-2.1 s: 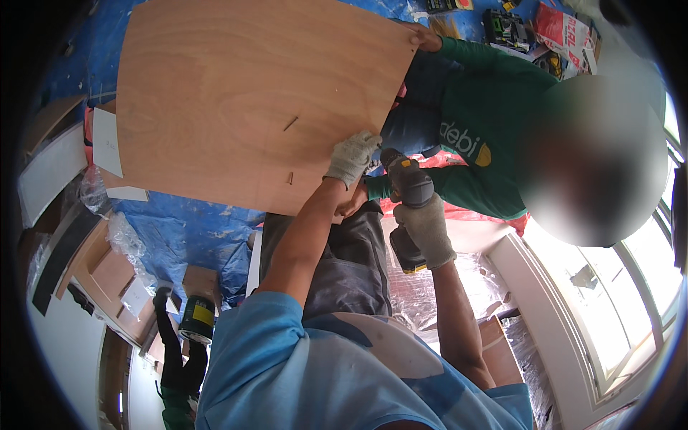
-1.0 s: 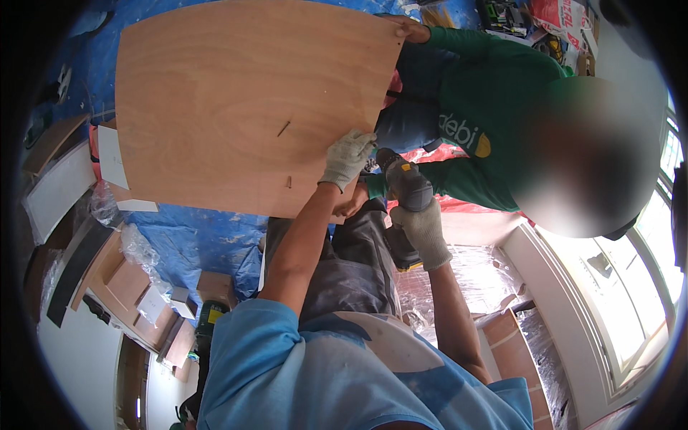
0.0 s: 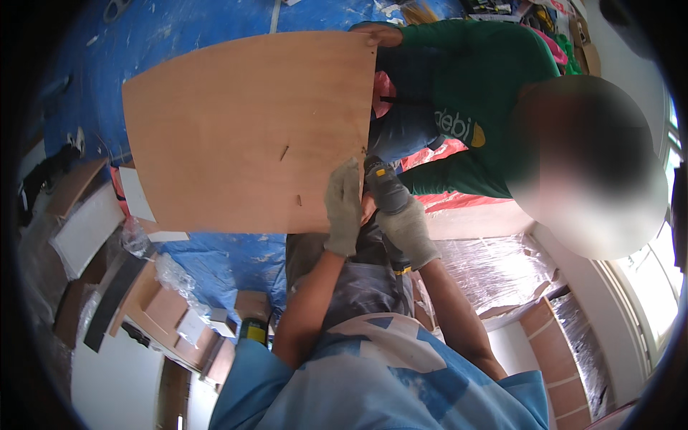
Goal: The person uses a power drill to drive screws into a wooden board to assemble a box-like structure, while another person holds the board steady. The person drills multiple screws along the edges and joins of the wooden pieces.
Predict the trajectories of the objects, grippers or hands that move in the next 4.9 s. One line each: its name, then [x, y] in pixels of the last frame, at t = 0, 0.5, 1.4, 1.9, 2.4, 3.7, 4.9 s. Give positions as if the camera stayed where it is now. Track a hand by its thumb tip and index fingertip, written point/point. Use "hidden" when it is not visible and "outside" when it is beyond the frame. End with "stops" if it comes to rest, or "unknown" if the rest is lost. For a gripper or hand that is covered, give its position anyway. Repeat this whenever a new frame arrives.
grey and yellow cordless drill: [387, 191] [370, 177] [372, 179] [375, 177] [370, 181] stops
left hand: [357, 179]/[353, 168] [382, 174]/[379, 167] [379, 175]/[374, 168] [381, 174]/[376, 166] [378, 167]/[373, 160] [375, 168]/[371, 161] [370, 165]/[369, 161]
right hand: [376, 210]/[382, 195] [354, 207]/[367, 194] [353, 207]/[366, 197] [355, 203]/[367, 196] stops

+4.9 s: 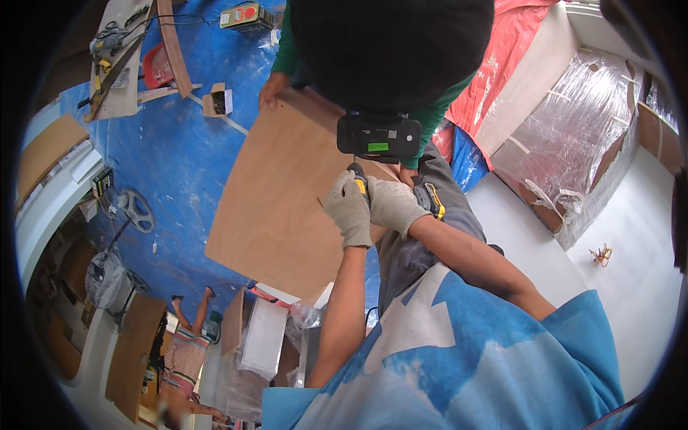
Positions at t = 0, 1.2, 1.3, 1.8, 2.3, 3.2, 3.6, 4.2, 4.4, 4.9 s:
grey and yellow cordless drill: [360, 185] [363, 176] [363, 177] [387, 215] [384, 225] [423, 234] [415, 227] stops
dark metal screw: [320, 202] [320, 202] [320, 202] hidden hidden [408, 201] [404, 192] stops
left hand: [347, 178]/[349, 172] [350, 170]/[351, 166] [349, 172]/[349, 168] [325, 197]/[314, 195] [332, 216]/[335, 213] [421, 235]/[404, 227] [415, 226]/[396, 217] stops
right hand: [363, 204]/[371, 191] [369, 195]/[373, 180] [377, 198]/[378, 184] [399, 225]/[400, 215] [398, 237]/[397, 222] [430, 245]/[432, 234] [423, 239]/[426, 230] stops

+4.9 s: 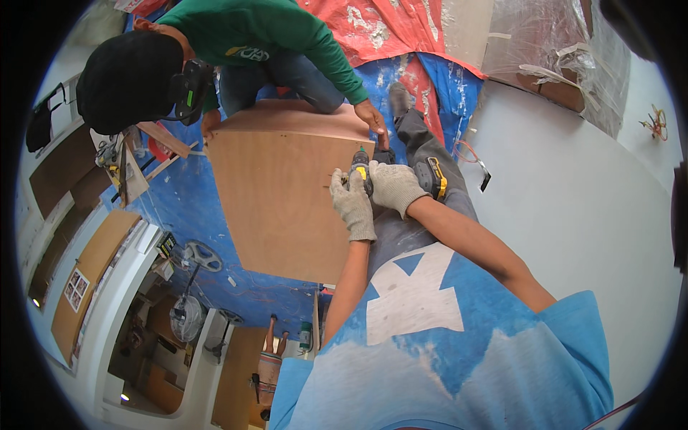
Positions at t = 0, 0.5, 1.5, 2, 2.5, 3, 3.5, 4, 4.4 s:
left hand: [356, 173]/[338, 171] [353, 168]/[340, 163] [356, 166]/[346, 162] [354, 168]/[344, 161] [353, 170]/[345, 163] [355, 163]/[348, 159] [356, 162]/[351, 159] [359, 157]/[354, 156] [360, 158]/[354, 156]

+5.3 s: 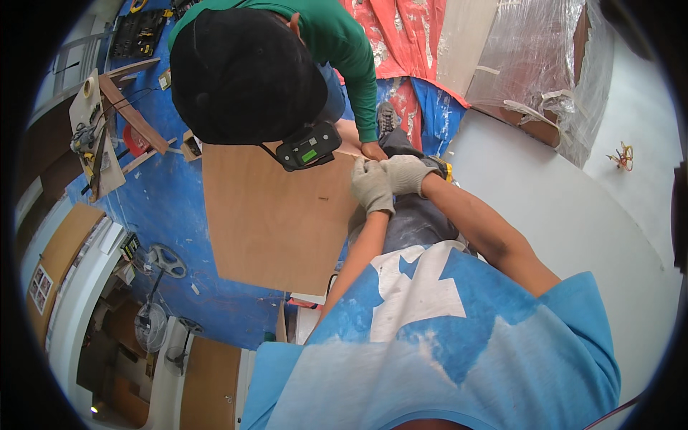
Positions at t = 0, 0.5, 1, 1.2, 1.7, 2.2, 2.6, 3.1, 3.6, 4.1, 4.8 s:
grey and yellow cordless drill: [371, 169] [373, 186] [407, 223] [406, 226] [409, 225] [420, 214] [412, 223] [406, 224] [388, 201] [386, 201] [380, 198]
left hand: [369, 165]/[363, 162] [358, 173]/[355, 169] [346, 183]/[348, 176] [350, 181]/[355, 176] [354, 182]/[361, 176] [361, 182]/[368, 175] [360, 178]/[367, 172] [364, 177]/[372, 173] [369, 159]/[375, 161] stops
right hand: [382, 186]/[387, 177] [382, 195]/[384, 184] [416, 233]/[405, 206] [414, 238]/[401, 210] [419, 237]/[405, 210] [431, 224]/[413, 200] [422, 234]/[407, 208] [416, 235]/[402, 212] [402, 211]/[394, 190] [400, 210]/[394, 189] [395, 206]/[389, 187]

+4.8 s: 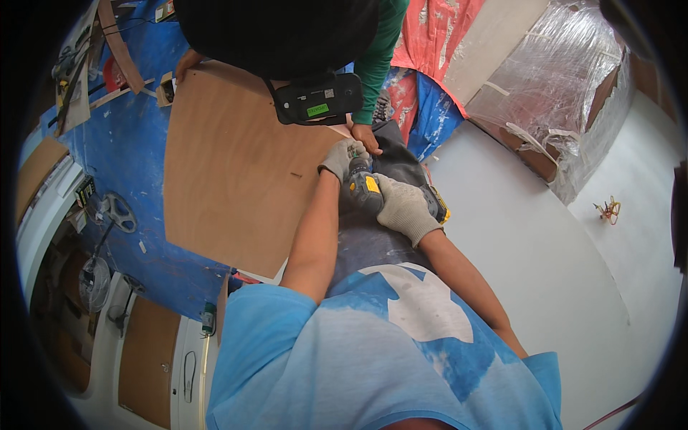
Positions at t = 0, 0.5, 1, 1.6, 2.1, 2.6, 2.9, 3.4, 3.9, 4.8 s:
grey and yellow cordless drill: [365, 189] [363, 185] [364, 185] [364, 185] [364, 185] [363, 185] [360, 186] [366, 186] [364, 178] [362, 173]
left hand: [357, 142]/[363, 146] [356, 137]/[363, 140] [354, 138]/[363, 141] [355, 138]/[364, 141] [357, 137]/[364, 140] [356, 136]/[364, 139] [355, 136]/[363, 139] [352, 175]/[346, 169] [364, 173]/[363, 168] [362, 170]/[357, 163]
right hand: [380, 201]/[378, 179] [377, 198]/[375, 180] [377, 198]/[376, 179] [377, 198]/[376, 178] [378, 200]/[375, 175] [376, 199]/[375, 180] [374, 198]/[374, 180] [374, 197]/[376, 184] [363, 196]/[370, 184] [362, 194]/[371, 182]

